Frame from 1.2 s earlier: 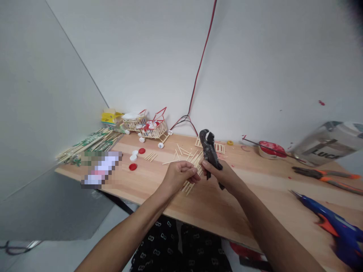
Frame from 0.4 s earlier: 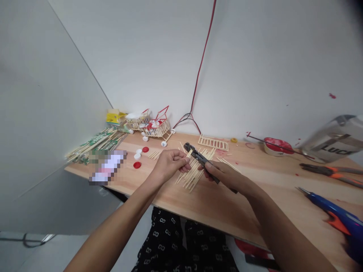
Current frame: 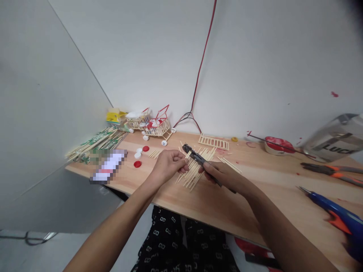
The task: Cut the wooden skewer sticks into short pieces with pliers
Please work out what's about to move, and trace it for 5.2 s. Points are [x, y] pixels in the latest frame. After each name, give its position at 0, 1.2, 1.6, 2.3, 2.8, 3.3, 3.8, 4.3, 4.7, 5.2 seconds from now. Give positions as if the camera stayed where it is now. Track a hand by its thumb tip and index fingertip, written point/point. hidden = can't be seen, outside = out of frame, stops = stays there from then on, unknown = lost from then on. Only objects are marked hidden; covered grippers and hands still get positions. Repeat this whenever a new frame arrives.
black cutting pliers: [200, 160] [201, 157] [200, 156] [203, 154] [218, 148] [213, 151] [209, 154] [209, 153] [209, 152] [214, 149]
short wooden skewer piece: [188, 156] [189, 154] [188, 154] [191, 151] [190, 152] [164, 143] [151, 152] stops
small bunch of wooden skewer pieces: hidden hidden hidden hidden hidden hidden hidden [172, 160] [177, 159] [192, 159]
left hand: [190, 160]/[188, 163] [188, 159]/[187, 165] [191, 159]/[188, 162] [192, 155]/[190, 158] [194, 153]/[191, 156] [168, 146]/[167, 148] [149, 153]/[149, 154] [171, 152]/[171, 154] [174, 155]/[175, 155] [196, 158]/[190, 163]
right hand: [203, 163]/[201, 174] [203, 164]/[212, 174] [202, 164]/[212, 174] [203, 161]/[214, 171] [219, 149]/[218, 165] [215, 150]/[210, 164] [210, 154]/[207, 168] [211, 153]/[207, 166] [212, 154]/[208, 167] [208, 153]/[205, 160]

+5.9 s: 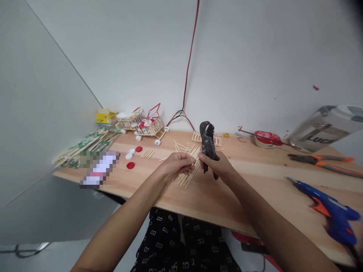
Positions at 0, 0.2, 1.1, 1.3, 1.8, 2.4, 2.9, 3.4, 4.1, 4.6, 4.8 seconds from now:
black cutting pliers: [209, 147] [209, 147] [212, 143] [212, 143] [213, 143] [218, 142] [213, 143] [211, 145] [209, 145] [207, 146] [205, 147]
small bunch of wooden skewer pieces: [195, 162] [195, 162] hidden hidden [186, 143] [204, 157] [203, 160] [201, 161] [200, 163] stops
left hand: [197, 160]/[193, 163] [198, 160]/[195, 164] [181, 149]/[182, 149] [178, 147]/[180, 148] [184, 144]/[186, 145] [205, 158]/[208, 160] [205, 163]/[205, 166] [204, 163]/[204, 167] [204, 167]/[203, 169] stops
right hand: [198, 155]/[203, 163] [198, 154]/[203, 163] [212, 153]/[216, 162] [212, 153]/[217, 161] [207, 151]/[209, 158] [206, 149]/[209, 154] [203, 153]/[204, 156] [202, 155]/[203, 157] [201, 157]/[204, 162] [200, 158]/[203, 162] [200, 159]/[201, 162]

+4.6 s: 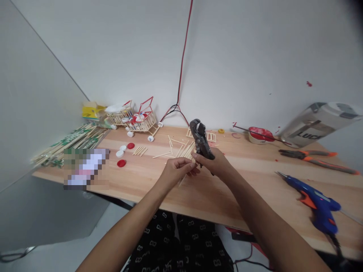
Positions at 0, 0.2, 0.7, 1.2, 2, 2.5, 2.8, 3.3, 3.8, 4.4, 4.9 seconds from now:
black cutting pliers: [202, 143] [200, 143] [202, 144] [205, 147] [203, 143] [207, 142] [206, 142] [206, 143] [212, 139] stops
small bunch of wooden skewer pieces: [193, 160] [193, 160] [168, 150] [161, 155] [192, 156] [196, 158] stops
left hand: [196, 164]/[197, 167] [196, 164]/[195, 166] [171, 152]/[170, 154] [162, 155]/[161, 157] [193, 159]/[191, 162] [199, 169]/[196, 165] [199, 166]/[197, 167] [200, 168]/[200, 169] [197, 163]/[198, 169] [201, 169]/[200, 169] [199, 167]/[199, 171]
right hand: [195, 155]/[197, 159] [194, 156]/[196, 159] [204, 156]/[204, 158] [212, 157]/[213, 161] [193, 153]/[194, 153] [196, 151]/[198, 160] [195, 152]/[198, 159] [195, 155]/[201, 164] [201, 147]/[197, 147] [199, 148]/[200, 152] [200, 151]/[200, 152]

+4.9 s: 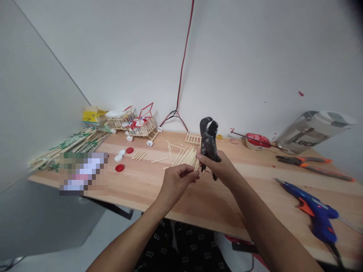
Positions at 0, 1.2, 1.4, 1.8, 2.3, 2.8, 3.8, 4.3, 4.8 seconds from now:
black cutting pliers: [209, 145] [207, 147] [209, 146] [208, 147] [208, 146] [203, 149] [204, 148] [199, 151] [196, 152]
small bunch of wooden skewer pieces: [197, 165] [194, 161] [195, 164] [195, 162] [194, 161] [190, 164] [186, 161] [184, 158] [181, 159]
left hand: [198, 173]/[198, 177] [198, 165]/[198, 170] [194, 164]/[200, 170] [197, 168]/[199, 170] [197, 168]/[198, 167] [195, 166]/[191, 165] [185, 167]/[183, 165] [183, 165]/[182, 165] [181, 164]/[181, 166]
right hand: [198, 157]/[199, 157] [196, 154]/[199, 159] [197, 153]/[201, 159] [196, 154]/[198, 159] [197, 154]/[198, 160] [194, 158]/[196, 159] [194, 159]/[193, 159] [195, 159]/[195, 163] [193, 160]/[194, 164]

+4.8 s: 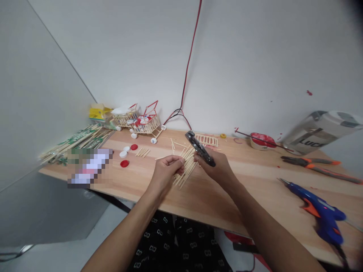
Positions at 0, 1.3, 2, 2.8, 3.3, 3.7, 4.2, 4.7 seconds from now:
black cutting pliers: [200, 149] [197, 151] [194, 154] [195, 154] [194, 154] [194, 151] [192, 152] [191, 153]
small bunch of wooden skewer pieces: [185, 156] [176, 151] [178, 148] [179, 147] [179, 147] [176, 149] [176, 150] [177, 152]
left hand: [185, 160]/[184, 162] [177, 156]/[175, 155] [177, 152]/[176, 152] [178, 152]/[177, 152] [178, 151]/[176, 152] [167, 149]/[172, 150] [174, 152]/[176, 155] [176, 153]/[178, 158]
right hand: [197, 157]/[198, 161] [195, 158]/[192, 164] [195, 159]/[192, 168] [194, 159]/[192, 169] [194, 158]/[190, 168] [194, 157]/[198, 169] [192, 160]/[198, 169] [191, 161]/[202, 169]

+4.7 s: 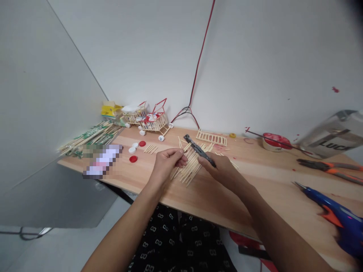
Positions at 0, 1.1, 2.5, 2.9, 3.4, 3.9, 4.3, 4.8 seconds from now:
black cutting pliers: [199, 150] [200, 150] [218, 145] [217, 144] [218, 144] [202, 152] stops
small bunch of wooden skewer pieces: [185, 149] [187, 149] [203, 160] [204, 161] [198, 155] [187, 146] stops
left hand: [184, 150]/[186, 155] [188, 150]/[190, 154] [203, 166]/[205, 170] [203, 163]/[205, 162] [199, 158]/[195, 158] [187, 150]/[187, 151] [185, 151]/[187, 152] [184, 152]/[184, 153]
right hand: [199, 158]/[210, 167] [199, 158]/[208, 168] [207, 153]/[207, 156] [206, 154]/[207, 157] [208, 152]/[206, 153] [204, 157]/[197, 164] [203, 157]/[199, 166] [201, 159]/[199, 166]

